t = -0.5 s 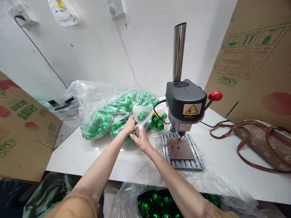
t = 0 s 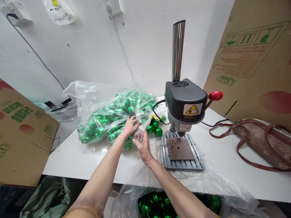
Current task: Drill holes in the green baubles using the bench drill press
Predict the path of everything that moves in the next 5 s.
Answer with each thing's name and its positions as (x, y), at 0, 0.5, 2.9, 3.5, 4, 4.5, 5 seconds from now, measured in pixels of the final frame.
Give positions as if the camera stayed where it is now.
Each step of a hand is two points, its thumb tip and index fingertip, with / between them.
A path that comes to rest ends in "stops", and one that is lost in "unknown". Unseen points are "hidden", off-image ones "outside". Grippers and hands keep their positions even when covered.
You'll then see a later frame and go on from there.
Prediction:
drill press lever with red knob: (213, 98) (213, 98) (206, 92) (206, 95) (204, 96) (210, 114) (208, 120)
clear plastic bag of green baubles: (116, 116) (116, 117) (125, 121) stops
green faceted bauble: hidden hidden (176, 141) (181, 144) stops
left hand: (141, 123)/(141, 123) (137, 118)/(137, 114) (178, 144)/(172, 136) (186, 148)/(179, 139) stops
right hand: (133, 139)/(137, 129) (128, 140)/(129, 128) (227, 69)/(193, 88) (202, 75)/(214, 91) (203, 76)/(215, 91) (219, 97)/(225, 119) (221, 119)/(232, 138)

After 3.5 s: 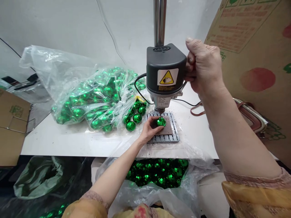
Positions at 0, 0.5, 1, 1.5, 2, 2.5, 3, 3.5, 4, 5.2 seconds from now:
drill press lever with red knob: (189, 71) (188, 72) (190, 92) (188, 99) (186, 101) (186, 98) (187, 93) (186, 93) (186, 93) (185, 98)
green faceted bauble: (130, 126) (130, 126) (130, 126) (130, 126) (130, 126) (130, 126) (130, 126) (130, 124) (155, 123) (161, 123)
left hand: (164, 126)/(160, 118) (165, 126)/(159, 118) (165, 126)/(160, 118) (166, 125)/(160, 118) (165, 126)/(160, 118) (166, 125)/(159, 118) (157, 163)/(154, 154) (141, 126)/(139, 118) (158, 125)/(155, 118) (165, 127)/(160, 117)
right hand: (184, 36)/(194, 60) (187, 40)/(195, 60) (195, 64)/(197, 92) (194, 91)/(201, 112) (189, 103)/(198, 117) (195, 85)/(201, 107) (196, 70)/(197, 95) (197, 69)/(198, 96) (198, 70)/(198, 96) (196, 91)/(198, 111)

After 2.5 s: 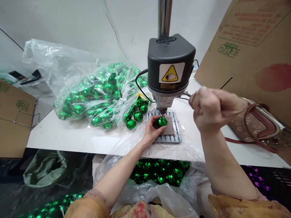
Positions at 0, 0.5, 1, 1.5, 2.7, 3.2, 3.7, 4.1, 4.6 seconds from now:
drill press lever with red knob: (191, 97) (192, 92) (192, 92) (194, 92) (193, 97) (191, 99) (194, 95) (194, 91) (193, 91)
green faceted bauble: (131, 124) (131, 124) (131, 123) (156, 122) (162, 122) (162, 122) (163, 122) (153, 159) hidden
green faceted bauble: (138, 117) (138, 117) (138, 117) (138, 117) (138, 117) (138, 117) (138, 117) (138, 117) (144, 114)
left hand: (167, 125)/(161, 117) (156, 164)/(154, 154) (141, 124)/(140, 117) (160, 125)/(157, 117) (167, 126)/(162, 116) (167, 126)/(161, 116) (167, 126)/(161, 117) (160, 157)/(155, 147) (149, 119)/(147, 110)
right hand: (205, 84)/(209, 110) (207, 65)/(205, 96) (208, 64)/(206, 96) (209, 65)/(207, 96) (204, 90)/(205, 114) (197, 105)/(206, 121) (204, 80)/(206, 106) (206, 64)/(207, 94) (206, 64)/(207, 95)

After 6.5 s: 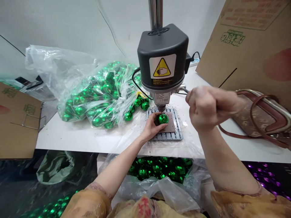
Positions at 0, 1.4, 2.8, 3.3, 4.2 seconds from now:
drill press lever with red knob: hidden (189, 85) (188, 94) (187, 97) (189, 85)
green faceted bauble: (145, 105) (158, 116) (162, 119) (162, 121) hidden
left hand: (168, 123)/(162, 113) (160, 119)/(158, 111) (166, 124)/(161, 114) (167, 125)/(162, 114) (146, 106)/(145, 102)

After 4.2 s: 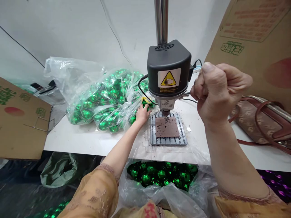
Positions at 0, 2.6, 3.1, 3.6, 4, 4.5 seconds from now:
drill press lever with red knob: (193, 92) (191, 102) (193, 90) (194, 87) (194, 81) (193, 77)
green faceted bauble: (146, 106) (167, 124) stops
left hand: (150, 111)/(149, 107) (170, 128)/(165, 119) (167, 128)/(161, 120) unknown
right hand: (204, 66)/(206, 93) (194, 111)/(207, 125) (198, 58)/(204, 84) (197, 54)/(202, 77) (194, 47)/(202, 64) (192, 43)/(201, 57)

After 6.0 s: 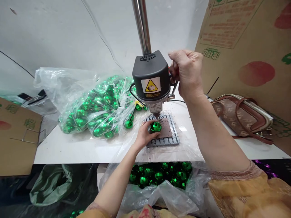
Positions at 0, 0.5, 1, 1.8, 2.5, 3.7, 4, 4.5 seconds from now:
drill press lever with red knob: (176, 76) (175, 79) (175, 80) (175, 82) (175, 81) (174, 99) (175, 101) (175, 102)
green faceted bauble: (156, 127) (149, 174) hidden hidden hidden hidden hidden hidden
green faceted bauble: (129, 124) (129, 124) (126, 122) (143, 125) (156, 125) (159, 125) stops
left hand: (159, 132)/(156, 121) (156, 184)/(158, 162) (130, 127)/(133, 122) (144, 121)/(144, 117) (159, 128)/(155, 118) (164, 130)/(158, 120) stops
right hand: (169, 55)/(177, 66) (169, 55)/(175, 67) (170, 55)/(175, 67) (171, 53)/(175, 68) (170, 50)/(177, 67) (181, 93)/(190, 111) (180, 102)/(190, 116) (178, 112)/(190, 121)

